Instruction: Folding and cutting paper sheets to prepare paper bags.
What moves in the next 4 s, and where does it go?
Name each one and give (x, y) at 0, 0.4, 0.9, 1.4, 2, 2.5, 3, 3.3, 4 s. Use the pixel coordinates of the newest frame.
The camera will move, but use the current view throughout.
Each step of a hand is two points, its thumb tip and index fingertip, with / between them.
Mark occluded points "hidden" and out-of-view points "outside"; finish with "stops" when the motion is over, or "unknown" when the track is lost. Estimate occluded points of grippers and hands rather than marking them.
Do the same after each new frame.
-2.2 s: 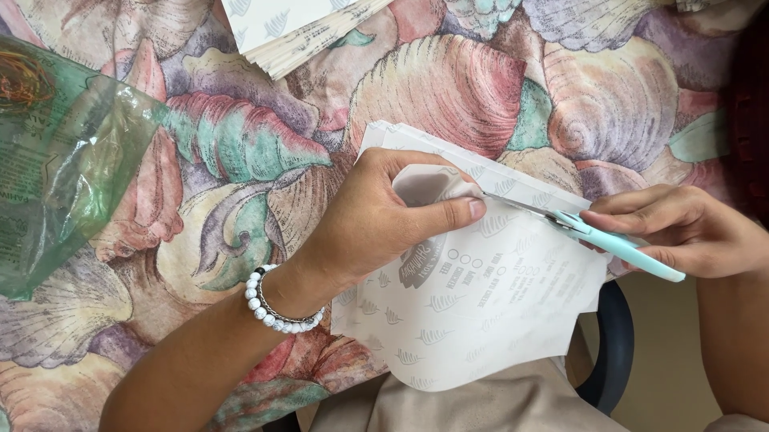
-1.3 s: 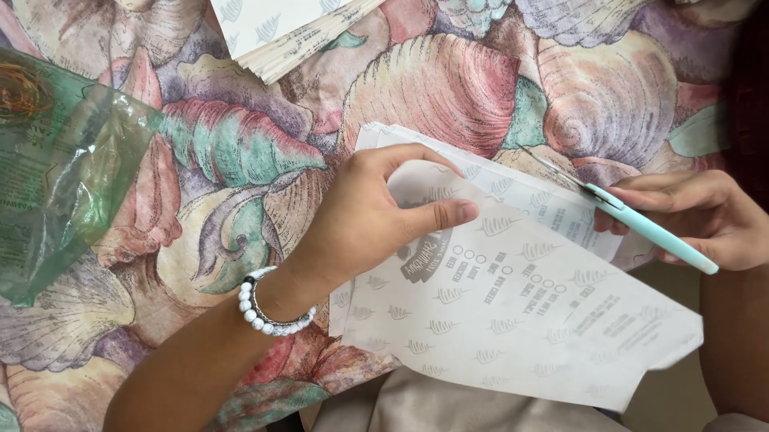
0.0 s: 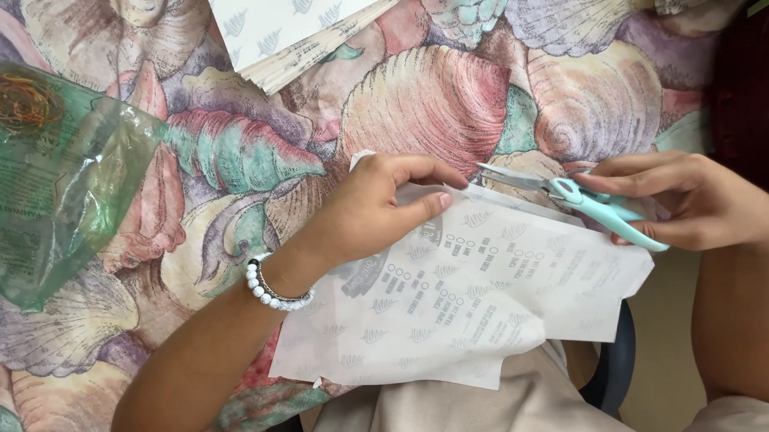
mint green scissors: (579, 199) (571, 221) (569, 225) (570, 223) (570, 225) (570, 225) (583, 212) (586, 212) (566, 183)
bunch of white printed paper sheets: (457, 278) (456, 281) (457, 283) (456, 280) (453, 279) (454, 280) (457, 275) (445, 278) (435, 286)
left hand: (450, 198)/(467, 187) (470, 218)/(455, 204) (471, 214)/(459, 212) (468, 216)/(459, 213) (468, 220)/(459, 220) (468, 219)/(460, 218) (469, 222)/(460, 215) (473, 208)/(418, 209) (413, 202)/(405, 195)
right hand: (619, 241)/(581, 184) (622, 266)/(576, 208) (622, 252)/(571, 210) (622, 247)/(572, 210) (623, 246)/(577, 210) (621, 245)/(576, 211) (633, 240)/(581, 194) (632, 267)/(589, 198) (604, 214)/(566, 168)

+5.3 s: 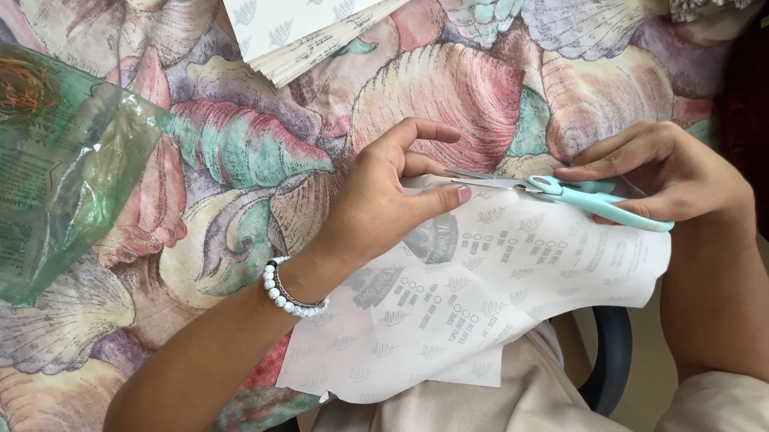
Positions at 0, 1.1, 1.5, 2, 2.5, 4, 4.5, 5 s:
mint green scissors: (560, 192) (559, 195) (559, 195) (617, 127) (645, 129) (629, 116) stops
bunch of white printed paper sheets: (463, 274) (451, 277) (451, 278) (440, 265) (460, 251) (453, 187) (446, 187) (444, 188)
left hand: (467, 195)/(455, 141) (468, 197)/(467, 141) (466, 197)/(469, 146) (422, 138)/(431, 96) (495, 254)/(511, 169) (429, 296)/(468, 165) stops
right hand: (608, 211)/(562, 176) (601, 212)/(560, 183) (602, 211)/(562, 183) (621, 181)/(612, 99) (627, 174)/(655, 110) (455, 306)/(457, 288) (448, 307)/(454, 295) (461, 286)/(466, 290)

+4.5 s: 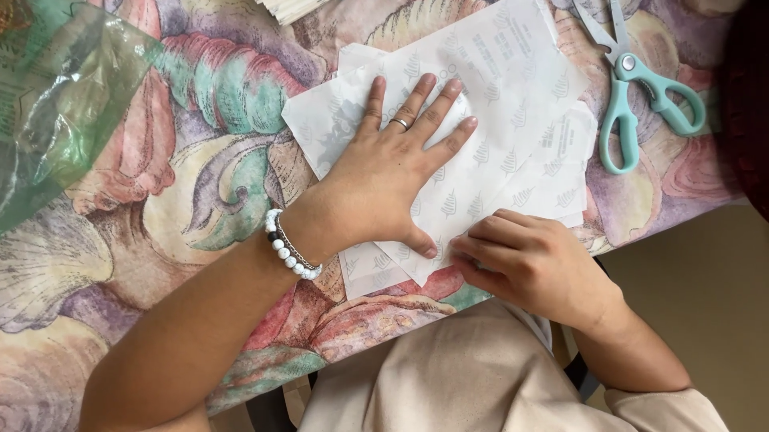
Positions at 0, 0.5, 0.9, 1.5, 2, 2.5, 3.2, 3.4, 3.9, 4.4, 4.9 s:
bunch of white printed paper sheets: (451, 144) (448, 145) (448, 146) (448, 149) (446, 149) (445, 147) (468, 155) (464, 157) (451, 162) (443, 165) (446, 64)
left hand: (431, 256)/(474, 120) (430, 258)/(472, 122) (433, 259)/(472, 119) (432, 259)/(474, 120) (434, 257)/(472, 120) (431, 257)/(473, 122) (360, 167)/(317, 100) (373, 162)/(304, 75) (369, 151)/(311, 107) (369, 144)/(334, 129) (323, 75)/(306, 41)
right hand: (451, 261)/(458, 250) (463, 245)/(468, 247) (449, 253)/(468, 208) (458, 233)/(465, 213) (457, 285)/(441, 251) (474, 274)/(465, 234) (486, 210)/(481, 161) (483, 207)/(467, 162) (476, 213)/(463, 161) (473, 221)/(457, 175) (561, 99)/outside

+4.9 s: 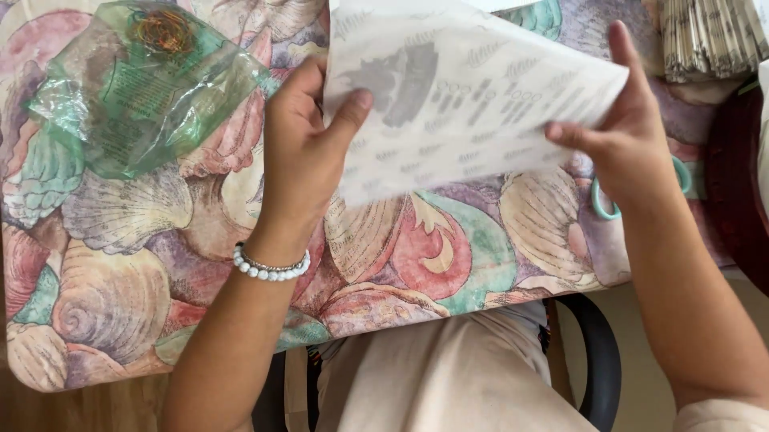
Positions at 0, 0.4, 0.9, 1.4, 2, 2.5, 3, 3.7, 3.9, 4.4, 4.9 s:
bunch of white printed paper sheets: (457, 102) (435, 84) (435, 56) (422, 49) (412, 42) (398, 38) (391, 41) (368, 44) (361, 43) (368, 55) (399, 67)
left hand: (371, 90)/(365, 70) (356, 99)/(352, 70) (354, 85)/(358, 62) (326, 59)/(324, 54) (295, 55)/(301, 55) (293, 54)/(288, 35) (290, 50)/(291, 49) (288, 57)/(291, 57) (288, 61)/(290, 75) (285, 68)/(286, 58) (287, 72)/(296, 69)
right hand: (548, 144)/(611, 26) (524, 108)/(570, 23) (521, 92)/(561, 12) (503, 87)/outside (490, 70)/(521, 23) (489, 78)/(543, 13) (484, 86)/(499, 59) (502, 16)/outside (458, 26)/outside (448, 10)/(458, 15) (505, 88)/(522, 4)

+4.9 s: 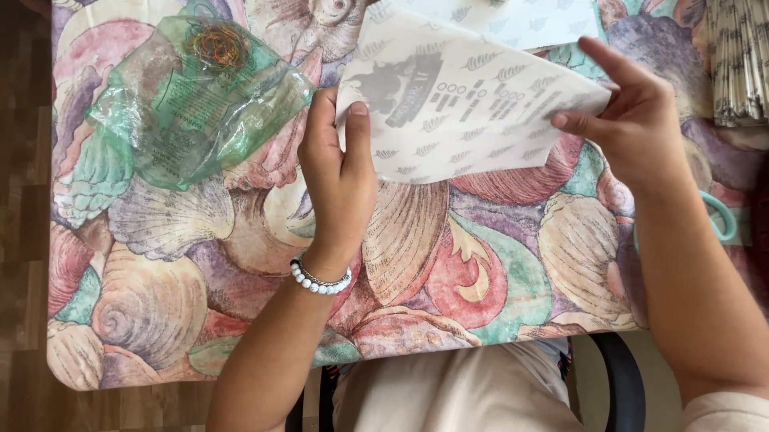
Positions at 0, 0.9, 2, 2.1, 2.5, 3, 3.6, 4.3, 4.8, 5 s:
mint green scissors: (716, 214) (716, 214) (716, 214) (716, 214) (716, 214) (716, 214) (716, 214) (716, 214) (716, 214) (686, 162)
bunch of white printed paper sheets: (457, 102) (506, 240) (532, 282) (527, 282) (523, 244) (520, 222) (502, 182) (472, 236) (498, 250) (497, 251)
left hand: (355, 106)/(361, 101) (473, 187)/(486, 194) (491, 216)/(490, 229) (492, 214)/(493, 227) (486, 184)/(464, 184) (438, 222)/(447, 168) (429, 176)/(397, 225) (468, 139)/(421, 74) (544, 173)/(537, 171) (540, 182)/(551, 165)
right hand: (557, 126)/(580, 45) (622, 230)/(629, 175) (634, 225)/(644, 222) (630, 223)/(642, 228) (611, 202)/(639, 246) (616, 190)/(622, 212) (588, 159)/(595, 183) (573, 200)/(564, 212) (652, 195)/(681, 153) (668, 208)/(686, 163)

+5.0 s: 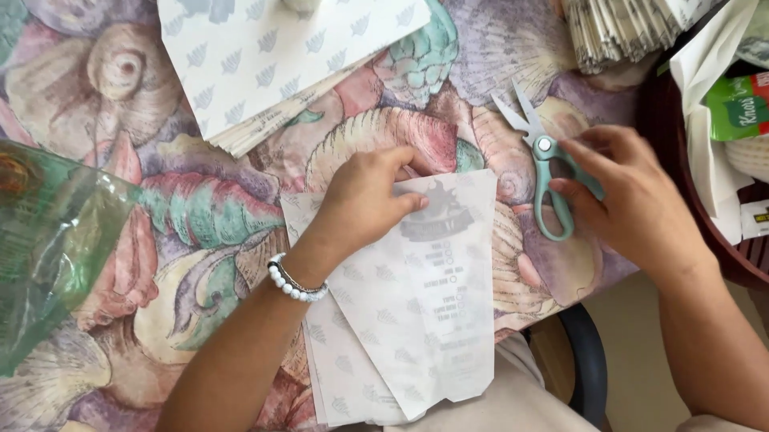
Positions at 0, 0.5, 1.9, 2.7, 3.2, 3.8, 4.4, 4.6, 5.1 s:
mint green scissors: (550, 156) (566, 167) (575, 226) (569, 224) (571, 223) (572, 222) (559, 229) stops
bunch of white printed paper sheets: (402, 294) (405, 313) (410, 328) stops
left hand: (424, 204)/(429, 182) (445, 229)/(439, 225) (447, 245)/(438, 249) (446, 245)/(440, 249) (444, 247)/(440, 253) (444, 246)/(446, 249) stops
right hand: (558, 188)/(563, 135) (592, 225)/(594, 138) (632, 238)/(573, 203) (629, 236)/(576, 202) (629, 238)/(577, 203) (637, 239)/(578, 204) (633, 256)/(608, 241) (628, 258)/(603, 247) (630, 263)/(591, 244)

